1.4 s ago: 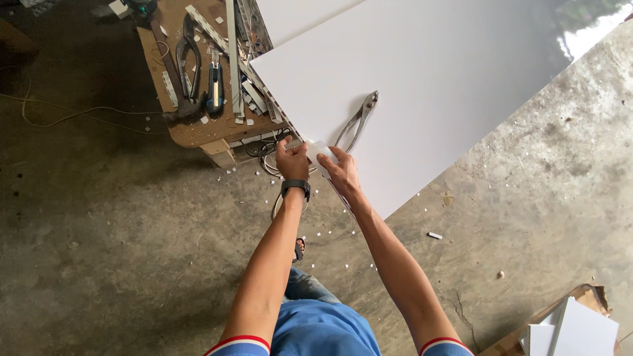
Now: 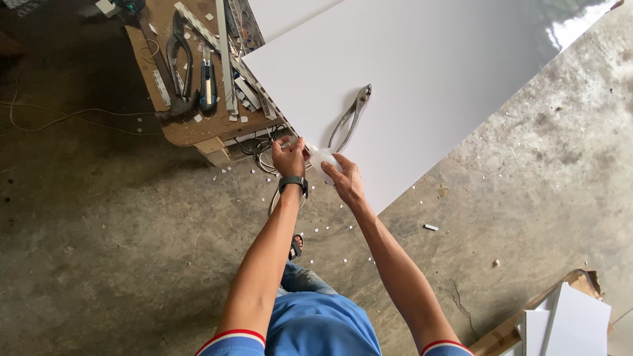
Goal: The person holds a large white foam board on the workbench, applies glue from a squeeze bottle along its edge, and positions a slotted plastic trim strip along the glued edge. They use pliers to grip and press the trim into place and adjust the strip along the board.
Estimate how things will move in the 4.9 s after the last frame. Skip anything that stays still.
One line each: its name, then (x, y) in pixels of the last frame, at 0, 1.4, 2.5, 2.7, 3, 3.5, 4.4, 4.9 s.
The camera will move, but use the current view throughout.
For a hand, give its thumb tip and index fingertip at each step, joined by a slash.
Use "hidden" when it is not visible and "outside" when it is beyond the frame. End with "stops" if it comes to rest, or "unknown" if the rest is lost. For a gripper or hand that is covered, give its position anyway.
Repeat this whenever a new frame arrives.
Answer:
white squeeze glue bottle: (324, 161) (328, 166) (334, 175) (334, 176) (336, 179) (341, 182) stops
right hand: (325, 163)/(328, 157) (327, 169)/(330, 164) (334, 178)/(337, 170) (334, 179)/(336, 171) (336, 181)/(338, 173) (341, 186)/(343, 176) stops

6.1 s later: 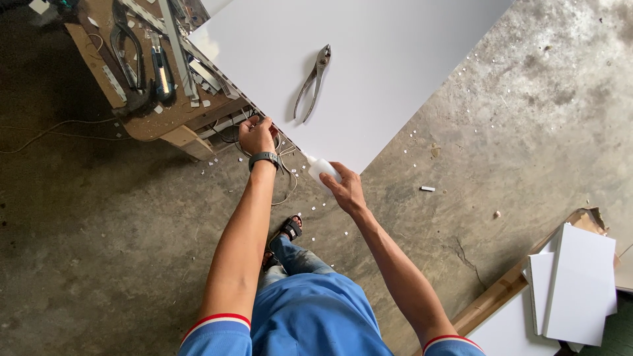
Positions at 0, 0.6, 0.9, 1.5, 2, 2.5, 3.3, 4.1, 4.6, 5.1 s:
white squeeze glue bottle: (323, 172) (329, 179) (330, 180) (335, 183) (337, 184) (336, 187) (344, 195) (347, 201) stops
left hand: (267, 116)/(258, 116) (267, 118)/(257, 115) (266, 120)/(256, 116) (263, 118)/(253, 114) (263, 117)/(252, 112) (265, 116)/(253, 112) (262, 116)/(250, 112) stops
right hand: (322, 175)/(326, 165) (329, 184)/(332, 172) (329, 184)/(333, 172) (335, 187)/(337, 175) (336, 189)/(339, 178) (336, 192)/(339, 180) (344, 199)/(346, 187) (346, 206)/(349, 193) stops

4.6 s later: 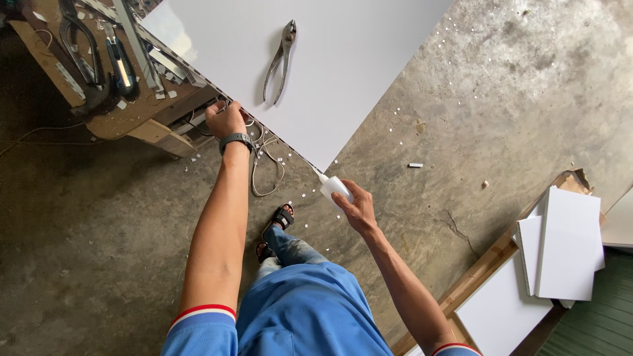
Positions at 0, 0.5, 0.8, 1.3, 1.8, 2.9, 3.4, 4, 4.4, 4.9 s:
white squeeze glue bottle: (334, 189) (336, 191) (340, 195) (343, 197) (349, 204) (353, 209) (353, 209) (361, 145) (352, 86) (364, 75)
left hand: (236, 104)/(224, 102) (236, 104)/(223, 101) (236, 102)/(224, 100) (236, 103)/(224, 100) (235, 102)/(224, 100) (235, 103)/(224, 101) (237, 101)/(225, 101) (242, 102)/(238, 98) (241, 98)/(239, 96) (243, 101)/(250, 104)
right hand: (334, 195)/(337, 181) (335, 196)/(337, 182) (342, 200)/(344, 188) (343, 202)/(346, 189) (350, 207)/(352, 195) (354, 212)/(355, 199) (353, 211)/(355, 199) (348, 155)/(368, 137) (337, 94)/(365, 75) (231, 97)/(243, 67)

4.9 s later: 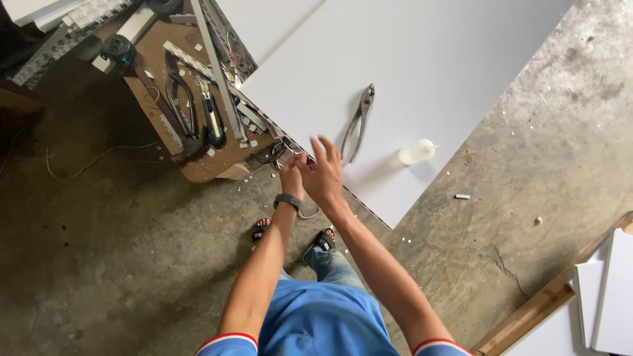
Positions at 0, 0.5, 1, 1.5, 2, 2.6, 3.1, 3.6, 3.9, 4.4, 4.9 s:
left hand: (303, 155)/(307, 157) (306, 148)/(303, 145) (320, 151)/(320, 156) (307, 135)/(308, 139) (309, 135)/(310, 140) (312, 143)/(313, 153) (374, 210)/(419, 201) (376, 200)/(400, 205) (370, 196)/(405, 177) (336, 158)/(343, 112) (314, 146)/(332, 114)
right hand: (300, 161)/(313, 138) (254, 109)/(271, 89) (257, 99)/(274, 83) (370, 224)/(386, 227) (379, 210)/(389, 212) (368, 202)/(389, 221) (369, 214)/(398, 213) (374, 203)/(405, 212) (389, 198)/(407, 209) (382, 194)/(397, 193) (344, 164)/(370, 164)

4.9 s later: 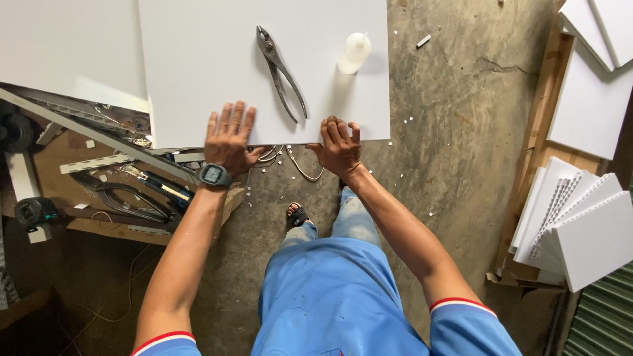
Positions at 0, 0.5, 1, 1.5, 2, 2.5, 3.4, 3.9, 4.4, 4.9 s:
left hand: (266, 148)/(253, 108) (256, 148)/(240, 113) (233, 135)/(226, 112) (238, 140)/(224, 111) (230, 137)/(208, 108) (209, 138)/(212, 134) (182, 137)/(168, 106) (196, 134)/(167, 108) (204, 137)/(169, 115) (129, 128)/(140, 128)
right hand: (304, 143)/(325, 122) (304, 142)/(323, 123) (262, 148)/(269, 123) (245, 136)/(255, 117) (246, 139)/(255, 117) (246, 140)/(253, 118) (233, 135)/(255, 116) (231, 139)/(253, 118) (234, 143)/(253, 126) (245, 142)/(259, 123)

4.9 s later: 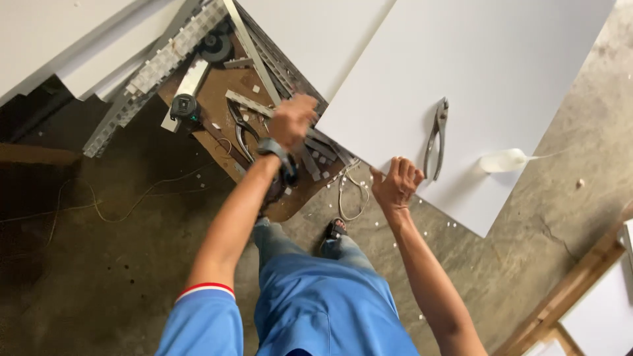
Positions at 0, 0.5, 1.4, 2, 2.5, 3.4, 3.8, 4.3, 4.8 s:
short slotted plastic trim strip: (265, 111) (288, 118) (248, 171) (272, 210) (301, 135) (182, 146) (122, 165) (105, 218) (111, 165)
black-handled metal snips: (244, 133) (244, 133) (244, 133) (244, 133) (244, 133) (244, 133) (244, 133) (223, 141) (256, 171)
long plain gray-white trim strip: (262, 71) (262, 71) (246, 80) (252, 92) stops
left hand: (310, 109)/(310, 111) (246, 106)/(257, 99) (191, 159)/(196, 173) (248, 214)/(255, 220) (295, 140)/(302, 131) (205, 139)/(219, 125) (128, 134)/(142, 139) (95, 175)/(112, 193) (96, 112)/(109, 147)
right hand: (371, 168)/(394, 163) (362, 167)/(387, 158) (295, 181)/(293, 167) (306, 197)/(306, 204) (344, 145)/(343, 140) (381, 162)/(389, 159) (265, 158)/(271, 148) (233, 168)/(246, 148) (254, 203)/(252, 196)

